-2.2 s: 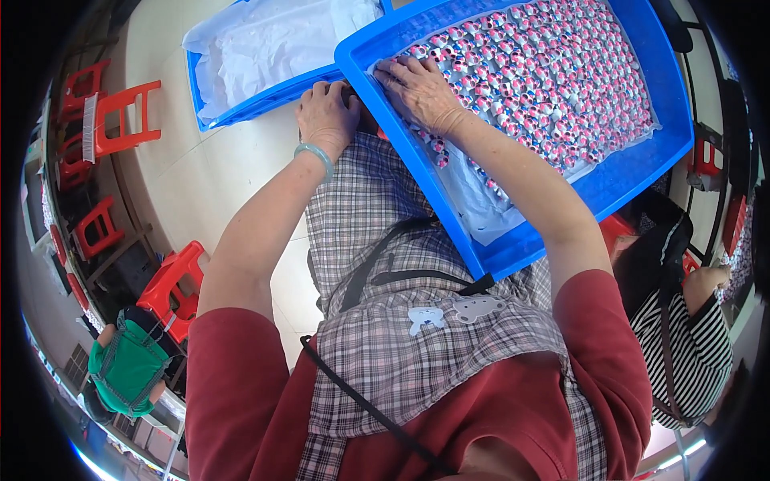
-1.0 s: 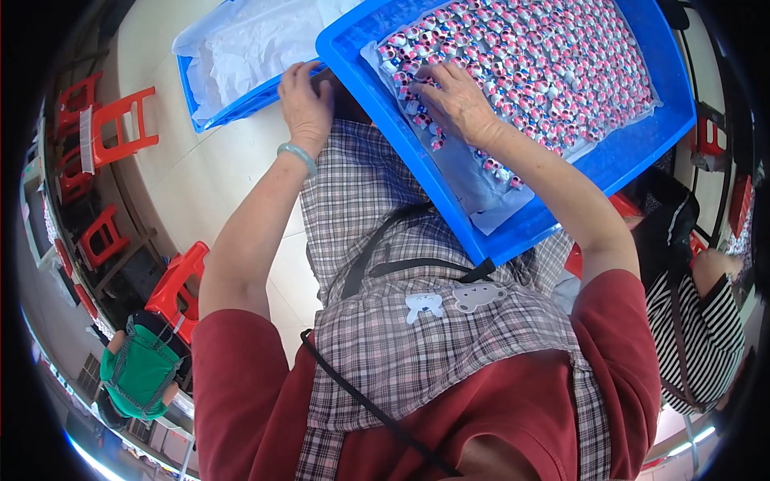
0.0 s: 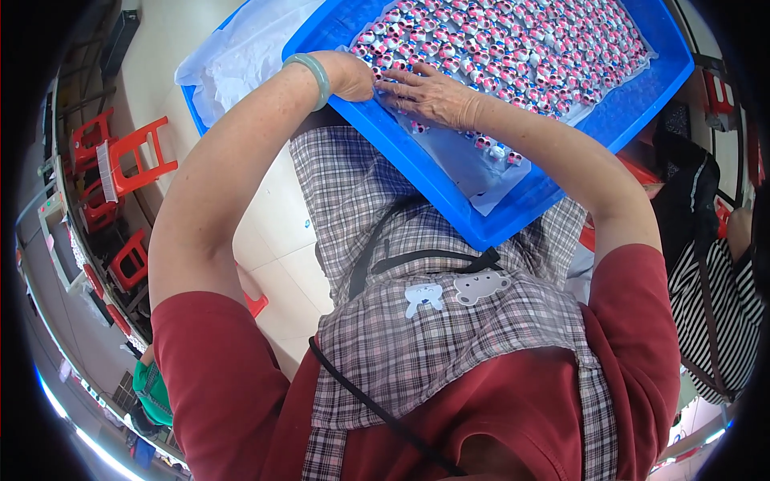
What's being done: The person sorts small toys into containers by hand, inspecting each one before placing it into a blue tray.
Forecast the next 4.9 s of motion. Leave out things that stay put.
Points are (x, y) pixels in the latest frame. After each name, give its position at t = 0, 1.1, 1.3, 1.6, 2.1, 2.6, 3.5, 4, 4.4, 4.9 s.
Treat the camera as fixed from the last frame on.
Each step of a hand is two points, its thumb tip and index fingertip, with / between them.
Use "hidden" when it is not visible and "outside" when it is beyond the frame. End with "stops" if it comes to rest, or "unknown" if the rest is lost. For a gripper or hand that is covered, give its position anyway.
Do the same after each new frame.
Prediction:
left hand: (358, 96)/(359, 89) (352, 94)/(351, 94) (355, 95)/(356, 93) (391, 95)/(376, 92) (403, 101)/(390, 100) (393, 97)/(383, 96) (416, 112)/(417, 106) (409, 82)/(410, 67) (391, 84)/(389, 73) (429, 101)/(426, 93)
right hand: (410, 108)/(384, 96) (424, 120)/(395, 114) (435, 107)/(408, 96) (456, 146)/(442, 141) (440, 117)/(428, 103) (433, 107)/(422, 90) (501, 111)/(492, 98) (446, 135)/(435, 121) (444, 119)/(430, 112) (496, 130)/(484, 123)

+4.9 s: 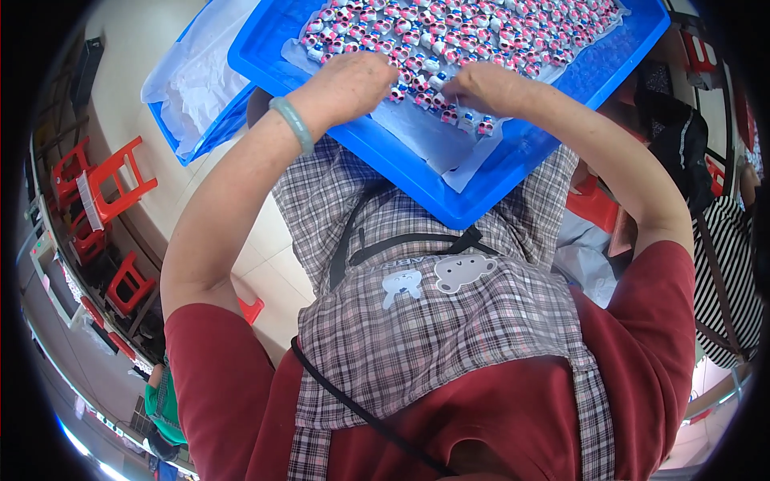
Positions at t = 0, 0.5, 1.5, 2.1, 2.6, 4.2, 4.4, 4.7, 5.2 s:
handful of small pink, white and blue toys: hidden hidden hidden hidden hidden hidden hidden (431, 54) (400, 86)
left hand: (388, 80)/(386, 73) (418, 117)/(424, 114) (421, 144)/(426, 124) (403, 141)/(412, 131) (395, 158)/(407, 143) (426, 139)/(436, 120) (447, 56)/(455, 43) (377, 19)/(432, 12) (364, 52)/(387, 43)
right hand: (465, 103)/(451, 96) (467, 146)/(448, 121) (569, 42)/(561, 23) unknown

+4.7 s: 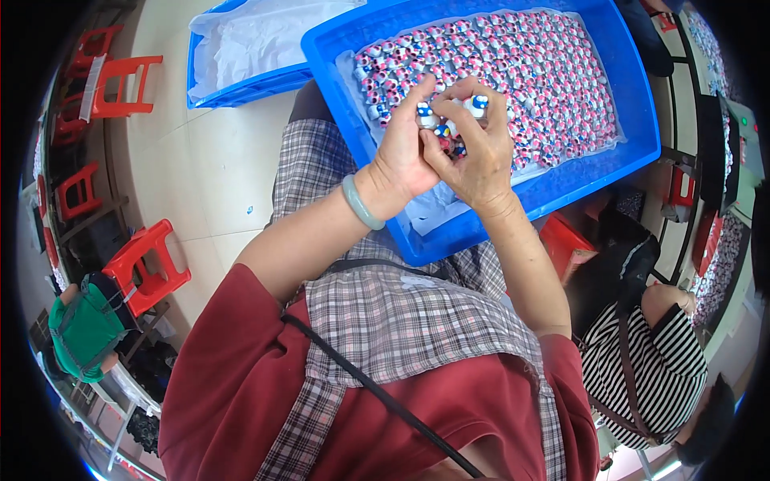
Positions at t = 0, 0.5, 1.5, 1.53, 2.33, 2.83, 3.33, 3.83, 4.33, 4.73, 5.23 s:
handful of small pink, white and blue toys: (450, 120) (415, 134) (343, 169) (339, 167) (330, 172) (336, 170) (354, 177) (346, 179) (343, 176) (349, 174) (355, 178)
small pink, white and blue toy figure: hidden hidden (447, 128) (442, 131) (407, 136) hidden hidden hidden hidden hidden hidden
small pink, white and blue toy figure: hidden hidden hidden hidden hidden hidden (360, 161) (425, 132) (417, 144) hidden hidden
small pink, white and blue toy figure: hidden hidden hidden hidden hidden hidden hidden (370, 179) (368, 175) (375, 172) (396, 167)
left hand: (424, 75)/(466, 88) (400, 95)/(420, 96) (320, 130)/(351, 120) (314, 130)/(345, 120) (304, 139)/(336, 125) (309, 135)/(342, 121) (332, 139)/(372, 135) (321, 143)/(359, 133) (316, 141)/(353, 130) (322, 138)/(360, 124) (334, 140)/(373, 131)
right hand: (428, 136)/(438, 109) (432, 121)/(416, 93) (450, 131)/(448, 116) (444, 136)/(443, 122) (422, 153)/(410, 144) (426, 150)/(416, 142) (360, 170)/(359, 144) (431, 140)/(426, 126) (428, 170)/(416, 162) (436, 168)/(424, 159) (394, 182)/(385, 166)

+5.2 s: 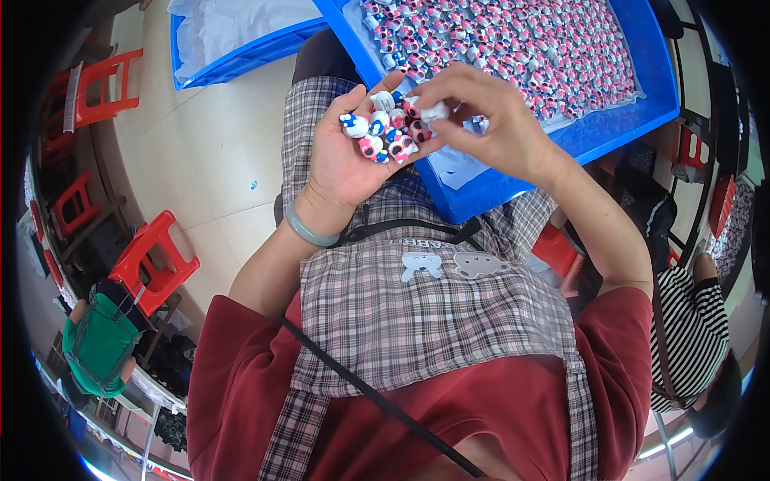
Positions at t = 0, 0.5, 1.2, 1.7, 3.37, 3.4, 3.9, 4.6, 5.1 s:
handful of small pink, white and blue toys: (383, 127) (358, 117) (366, 121) (371, 125) (332, 116) (332, 117) (345, 118) (367, 116) (333, 107)
small pink, white and blue toy figure: (433, 112) (453, 115) (446, 110) hidden hidden hidden hidden hidden hidden
small pink, white and blue toy figure: hidden hidden hidden hidden (369, 112) (369, 111) (387, 115) (418, 105) (456, 84)
small pink, white and blue toy figure: hidden hidden hidden hidden hidden hidden hidden (391, 134) (358, 128)
left hand: (356, 85)/(400, 75) (321, 81)/(362, 64) unknown
right hand: (431, 129)/(421, 111) (474, 127)/(465, 109) (462, 129)/(446, 116) (421, 120)/(413, 97) (417, 107)/(407, 96) (417, 107)/(407, 97) (402, 115)/(387, 89) (428, 119)/(425, 98) (455, 70)/(453, 74)

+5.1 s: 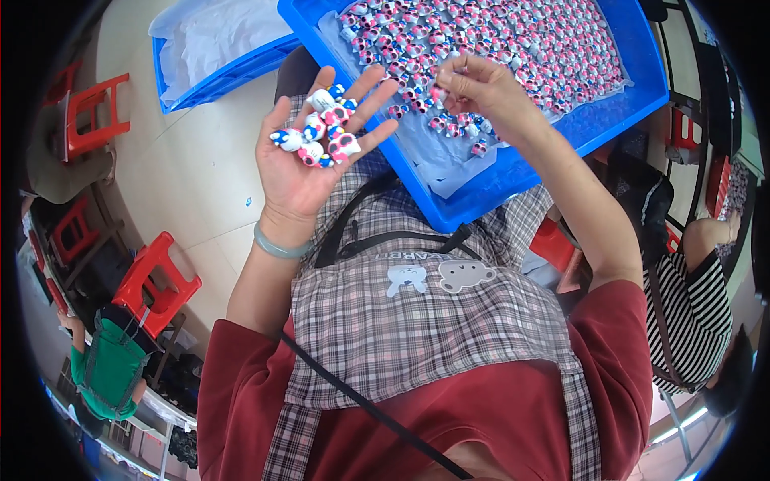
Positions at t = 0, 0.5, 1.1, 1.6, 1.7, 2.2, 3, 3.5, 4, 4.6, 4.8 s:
handful of small pink, white and blue toys: (318, 127) (311, 135) (323, 135) (340, 131) (343, 130) (342, 115) (306, 118) (308, 121) (333, 130) (364, 154) (374, 158)
small pink, white and blue toy figure: (440, 93) (404, 128) (410, 125) hidden hidden hidden hidden hidden hidden hidden hidden
small pink, white and blue toy figure: (344, 147) (334, 152) (346, 156) (371, 151) (378, 146) (407, 123) (414, 122) (425, 132) hidden hidden hidden
small pink, white and blue toy figure: hidden hidden hidden hidden hidden hidden hidden hidden (344, 104) (391, 125) (398, 132)
left hand: (278, 93)/(332, 65) (274, 105)/(325, 73) (281, 104)/(336, 73) (311, 97)/(355, 67) (317, 97)/(359, 67) (317, 82)/(359, 56) (276, 96)/(312, 66) (278, 100)/(317, 68) (302, 114)/(357, 59) (349, 125)/(382, 127) (375, 117)/(400, 126)
right hand: (438, 79)/(437, 82) (407, 121)/(409, 125) (423, 132)/(426, 123) (379, 159)/(364, 137) (383, 157)/(371, 132) (406, 143)/(397, 115) (415, 129)/(426, 121) (428, 135)/(437, 122) (433, 89)/(428, 75) (405, 141)/(396, 119) (407, 143)/(398, 120)

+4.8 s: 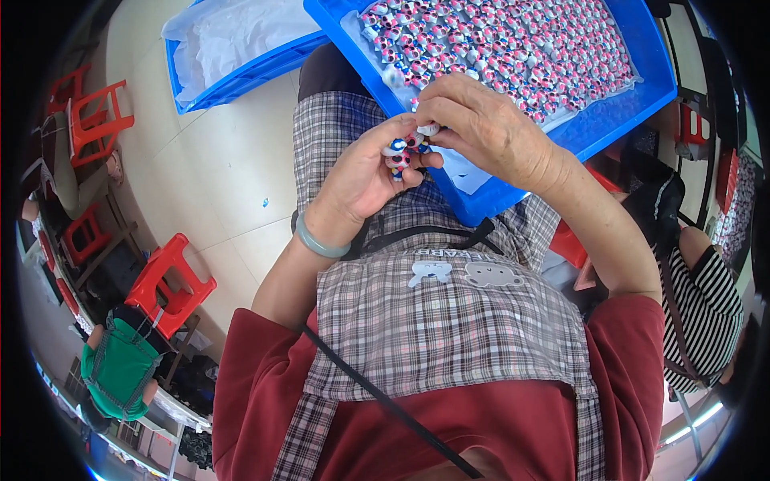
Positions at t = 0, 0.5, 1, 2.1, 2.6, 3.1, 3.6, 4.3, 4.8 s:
handful of small pink, white and blue toys: (402, 154) (415, 154) (369, 159) (357, 148) (351, 148) (346, 149) (347, 151) (348, 154) (345, 158)
small pink, white and blue toy figure: (427, 129) (448, 131) (405, 96) hidden hidden hidden hidden hidden hidden
small pink, white and blue toy figure: hidden (354, 28) (354, 28) (354, 28) (354, 30) (397, 59) (393, 79) hidden hidden
small pink, white and blue toy figure: hidden hidden hidden (369, 124) (361, 124) (354, 124) (359, 120) (366, 114) (397, 39)
left hand: (403, 114)/(427, 123) (431, 126)/(443, 129) (370, 134)/(388, 127) (353, 126)/(377, 98) unknown
right hand: (436, 140)/(428, 117) (457, 141)/(456, 125) (414, 103)/(405, 86) (378, 49)/(367, 30) (359, 40)/(351, 30) (406, 67)/(387, 60) (401, 89)/(391, 77) (394, 84)/(379, 62) (400, 50)/(399, 28)

